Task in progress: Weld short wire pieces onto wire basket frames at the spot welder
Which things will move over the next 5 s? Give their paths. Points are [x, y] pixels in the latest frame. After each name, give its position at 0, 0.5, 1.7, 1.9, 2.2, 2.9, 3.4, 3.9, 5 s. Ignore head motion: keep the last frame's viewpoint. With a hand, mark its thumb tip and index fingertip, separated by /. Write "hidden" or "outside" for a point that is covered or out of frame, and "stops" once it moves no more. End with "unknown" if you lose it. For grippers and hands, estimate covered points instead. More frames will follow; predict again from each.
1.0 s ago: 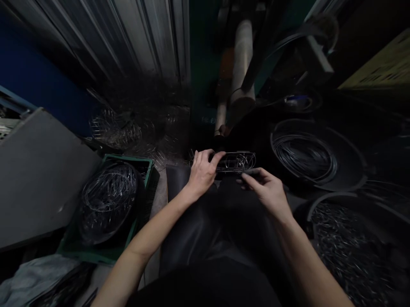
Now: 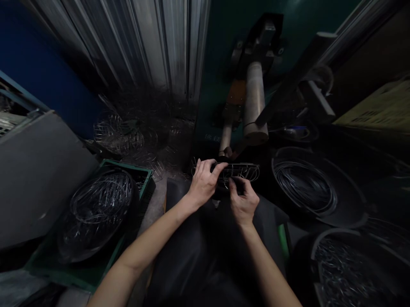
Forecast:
round wire basket frame: [227, 173] [227, 169] [221, 197] [225, 204] [224, 203] [227, 205] [228, 194] [226, 177] [228, 167]
short wire piece: hidden hidden hidden hidden hidden [298, 247] [238, 196] [230, 178] [232, 171]
left hand: [213, 176]/[225, 164] [213, 171]/[225, 160] [215, 197]/[232, 185] [219, 208]/[235, 192] [207, 212]/[204, 182] [221, 209]/[227, 191] [220, 199]/[228, 182] [220, 185]/[224, 168] [222, 173]/[226, 156]
right hand: [231, 180]/[232, 179] [231, 177]/[231, 175] [321, 270]/[324, 273] [312, 290]/[312, 293] unknown

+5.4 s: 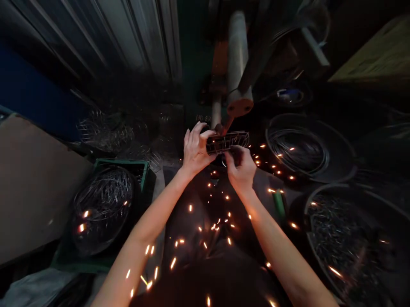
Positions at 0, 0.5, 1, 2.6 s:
round wire basket frame: [222, 142] [220, 178] [193, 207] [187, 209]
left hand: [218, 151]/[213, 134] [222, 185]/[219, 162] [163, 220]/[169, 229] [143, 215]/[147, 205]
right hand: [231, 155]/[233, 150] [292, 219]/[291, 216] [244, 190]/[242, 187] [203, 200]/[208, 194]

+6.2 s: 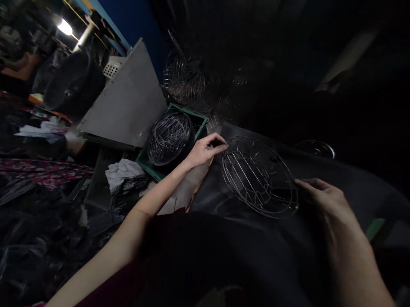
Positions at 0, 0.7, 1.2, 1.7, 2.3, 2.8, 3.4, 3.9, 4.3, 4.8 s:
round wire basket frame: [256, 177] [259, 174] [300, 160] [315, 162] [315, 159] [314, 158] [313, 159] [315, 160] [334, 138] [340, 108]
left hand: [229, 147]/[228, 145] [225, 181]/[230, 177] [316, 140]/[292, 145] [349, 137]/[321, 142] [342, 134]/[317, 140] [320, 144]/[309, 138] [289, 174]/[311, 138] [286, 163]/[330, 139] [283, 145]/[329, 119] [288, 122]/[328, 93]

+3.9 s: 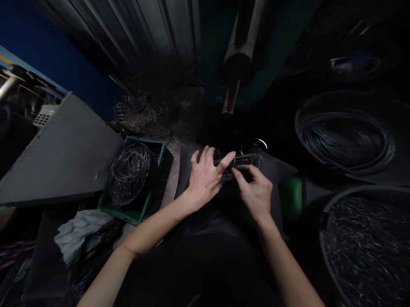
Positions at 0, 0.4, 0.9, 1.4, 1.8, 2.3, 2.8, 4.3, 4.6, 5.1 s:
round wire basket frame: [232, 167] [233, 151] [229, 131] [229, 125] [229, 121] [228, 120] [227, 119] [215, 161] [195, 184] [191, 183]
left hand: [219, 173]/[232, 151] [212, 161]/[224, 140] [210, 143]/[218, 123] [212, 135]/[216, 116] [212, 132]/[215, 111] [213, 129]/[216, 110] [214, 128]/[214, 107] [194, 175]/[199, 167] [165, 191]/[168, 185] [155, 173]/[154, 164]
right hand: [235, 168]/[235, 169] [234, 157]/[231, 156] [228, 139]/[228, 137] [228, 131]/[229, 130] [228, 127]/[229, 127] [227, 126]/[229, 125] [227, 124]/[229, 125] [322, 174]/[322, 172] [232, 171]/[230, 170] [220, 177]/[223, 178]

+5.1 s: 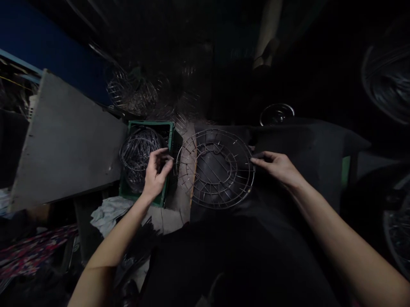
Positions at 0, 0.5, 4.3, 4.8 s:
round wire basket frame: [215, 169] [215, 168] outside outside
left hand: [171, 163]/[167, 151] [176, 164]/[173, 154] [255, 10]/[226, 10] [269, 1]/[232, 6]

